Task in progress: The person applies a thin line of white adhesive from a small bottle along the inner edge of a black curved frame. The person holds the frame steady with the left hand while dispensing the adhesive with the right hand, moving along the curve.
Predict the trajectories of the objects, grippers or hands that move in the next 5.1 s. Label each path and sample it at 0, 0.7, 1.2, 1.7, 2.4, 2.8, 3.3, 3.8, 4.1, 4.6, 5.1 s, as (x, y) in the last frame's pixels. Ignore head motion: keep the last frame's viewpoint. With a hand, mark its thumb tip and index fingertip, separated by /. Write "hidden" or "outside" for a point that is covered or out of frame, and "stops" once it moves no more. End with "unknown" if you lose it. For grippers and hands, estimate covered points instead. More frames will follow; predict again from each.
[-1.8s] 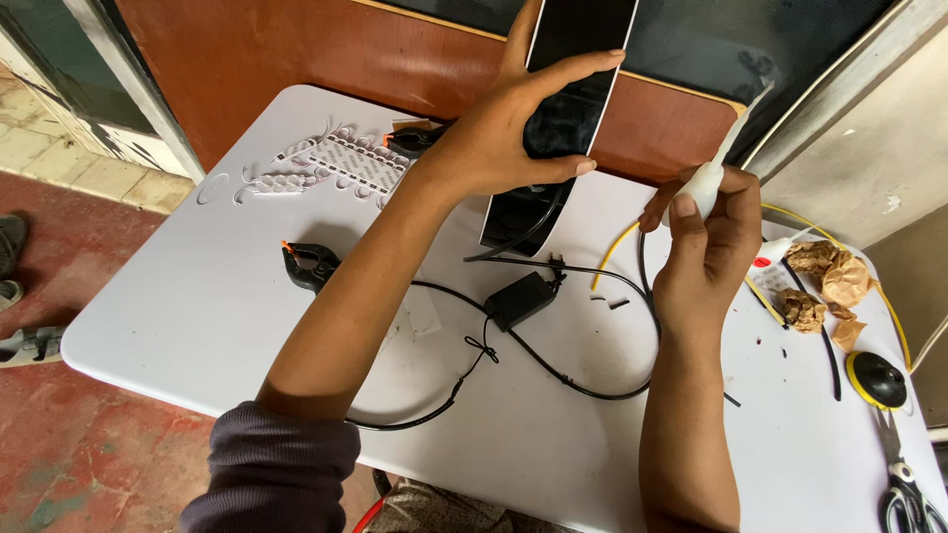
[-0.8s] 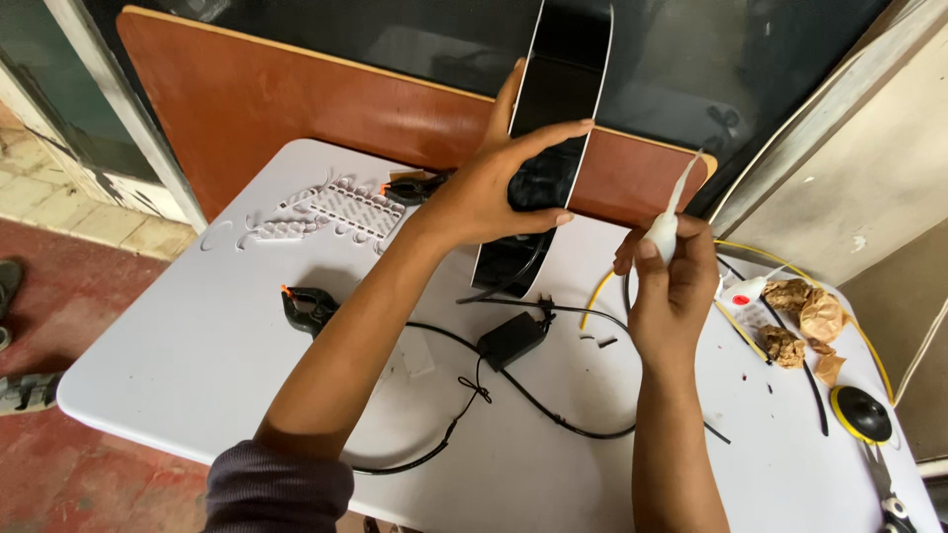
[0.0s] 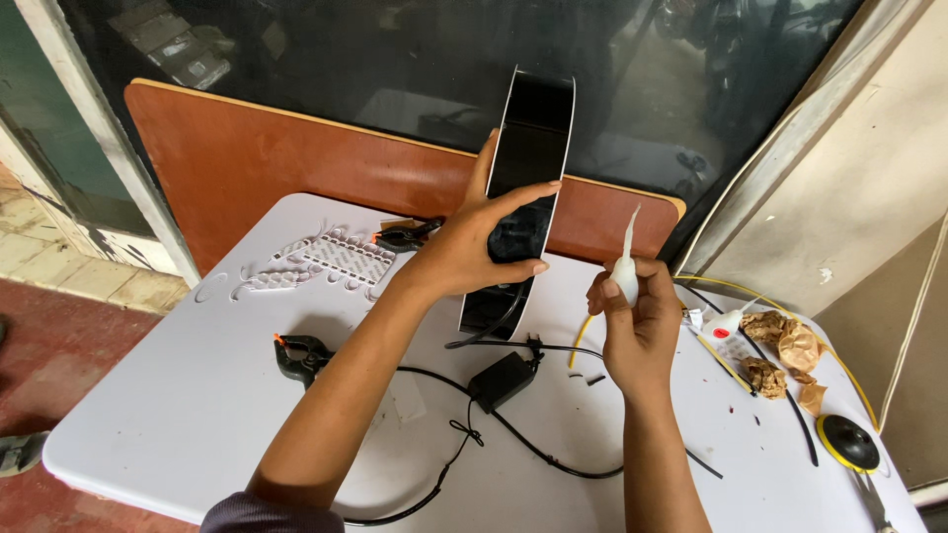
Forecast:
small white glue bottle with long nozzle: (624, 277) (623, 278) (623, 279) (626, 279) (617, 278) (615, 279) (610, 279) (588, 276) (588, 283) stops
left hand: (541, 270)/(558, 188) (543, 278)/(558, 198) (542, 277)/(557, 198) (544, 276)/(558, 199) (544, 276)/(557, 198) (542, 276)/(561, 199) (542, 273)/(560, 196) (545, 281)/(563, 198) (538, 283)/(561, 197) (552, 281)/(564, 196) (561, 283)/(556, 174)
right hand: (610, 279)/(614, 280) (607, 279)/(609, 271) (608, 278)/(609, 271) (609, 278)/(610, 269) (602, 277)/(602, 269) (600, 280)/(605, 278) (592, 280)/(598, 278) (571, 278)/(569, 273) (561, 281)/(566, 287) stops

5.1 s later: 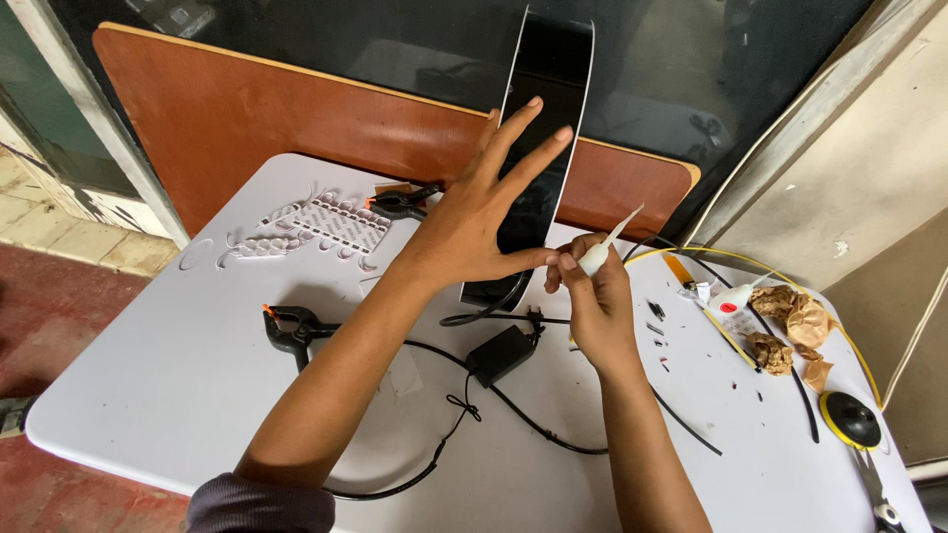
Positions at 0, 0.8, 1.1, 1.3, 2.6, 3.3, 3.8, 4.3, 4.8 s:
left hand: (566, 257)/(567, 133) (559, 238)/(556, 135) (562, 241)/(558, 139) (563, 244)/(557, 137) (550, 280)/(562, 147) (553, 279)/(536, 123) (555, 284)/(543, 122) (549, 279)/(560, 144) (547, 279)/(562, 144)

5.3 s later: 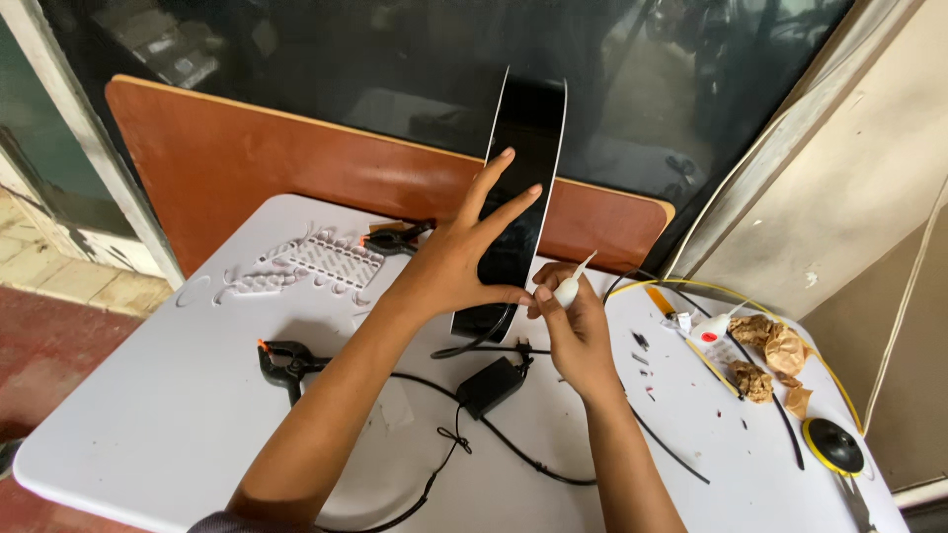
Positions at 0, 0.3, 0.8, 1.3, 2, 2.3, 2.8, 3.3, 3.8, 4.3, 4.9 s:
small white glue bottle with long nozzle: (566, 292) (563, 291) (565, 292) (571, 290) (573, 291) (573, 291) (573, 289) (579, 289) (578, 311) stops
left hand: (531, 309)/(541, 190) (531, 309)/(542, 191) (531, 308)/(542, 192) (530, 304)/(543, 200) (552, 224)/(538, 165) (544, 235)/(547, 182) (544, 239)/(549, 237) (538, 261)/(555, 236) (528, 280)/(539, 245) (525, 279)/(539, 242) (531, 280)/(544, 249)
right hand: (544, 287)/(543, 294) (543, 286)/(541, 292) (543, 286)/(541, 295) (553, 286)/(550, 295) (550, 284)/(551, 294) (549, 284)/(549, 297) (549, 285)/(550, 298) (554, 283)/(554, 292) (533, 288)/(564, 323) stops

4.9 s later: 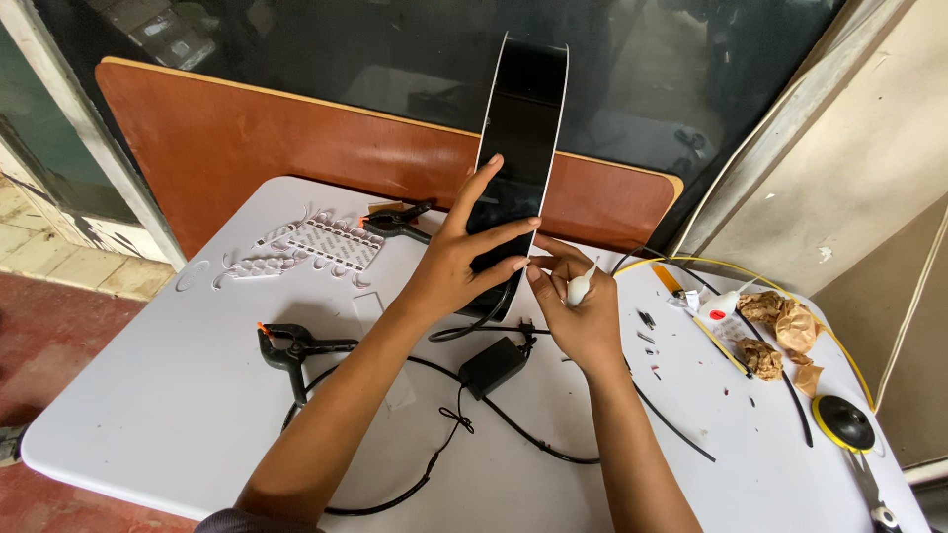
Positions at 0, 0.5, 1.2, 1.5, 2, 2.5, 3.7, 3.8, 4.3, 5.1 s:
small white glue bottle with long nozzle: (578, 289) (577, 287) (575, 289) (576, 291) (598, 282) (631, 249) (636, 262) (637, 265) (628, 267) (627, 271)
left hand: (530, 258)/(542, 225) (519, 244)/(541, 226) (520, 246)/(535, 209) (551, 225)/(543, 151) (543, 254)/(554, 218) (535, 276)/(545, 240) (530, 275)/(539, 241) (530, 275)/(539, 240) (531, 277)/(539, 241) (531, 277)/(522, 233)
right hand: (536, 266)/(564, 303) (521, 277)/(562, 303) (519, 274)/(558, 303) (519, 276)/(562, 302) (551, 271)/(561, 301) (632, 250)/(624, 247) (628, 260)/(626, 253) (628, 261)/(627, 253) stops

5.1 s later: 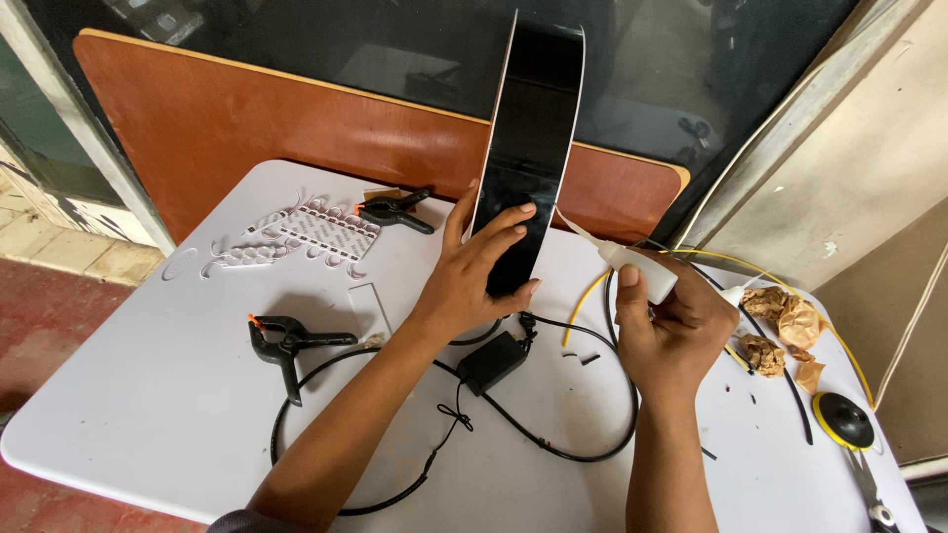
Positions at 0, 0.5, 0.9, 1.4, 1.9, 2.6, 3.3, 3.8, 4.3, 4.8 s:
small white glue bottle with long nozzle: (641, 271) (642, 276) (643, 282) (644, 287) (677, 286) (633, 249) (589, 260) (598, 264) (589, 263) (586, 265)
left hand: (538, 274)/(530, 229) (539, 275)/(525, 234) (540, 275)/(526, 231) (549, 298)/(525, 230) (555, 326)/(527, 230) (509, 261)/(531, 228) (518, 256)/(535, 234) (496, 242)/(477, 193) (522, 263)/(482, 181) (534, 260)/(538, 205)
right hand: (639, 263)/(636, 258) (642, 267)/(635, 264) (636, 266)/(632, 272) (635, 274)/(631, 280) (669, 281)/(663, 284) (633, 255)/(634, 242) (591, 264)/(577, 252) (602, 259)/(574, 253) (593, 261)/(569, 253) (590, 265)/(565, 259)

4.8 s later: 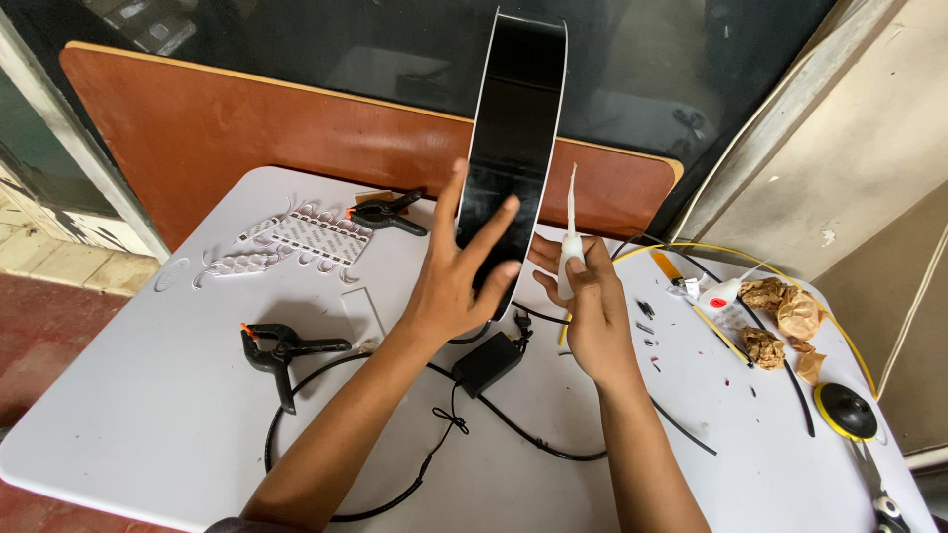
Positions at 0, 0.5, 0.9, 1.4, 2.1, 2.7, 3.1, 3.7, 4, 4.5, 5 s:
small white glue bottle with long nozzle: (570, 262) (571, 263) (568, 261) (576, 277) (584, 266) (638, 261) (672, 258) (653, 271) (651, 279) (649, 283) (648, 287)
left hand: (517, 258)/(517, 203) (510, 216)/(519, 205) (525, 196)/(539, 145) (506, 253)/(526, 208) (498, 265)/(521, 232) (515, 225)/(537, 191) (513, 226)/(535, 192) (512, 224)/(532, 187) (511, 223)/(531, 187) (511, 219)/(530, 184) (513, 214)/(533, 177)
right hand: (573, 262)/(549, 257) (574, 260)/(550, 257) (573, 254)/(560, 260) (584, 270)/(565, 272) (586, 265)/(567, 265) (621, 263)/(625, 245) (668, 256)/(651, 240) (642, 262)/(642, 250) (641, 268)/(641, 260) (641, 272)/(642, 268) (638, 274)/(638, 269)

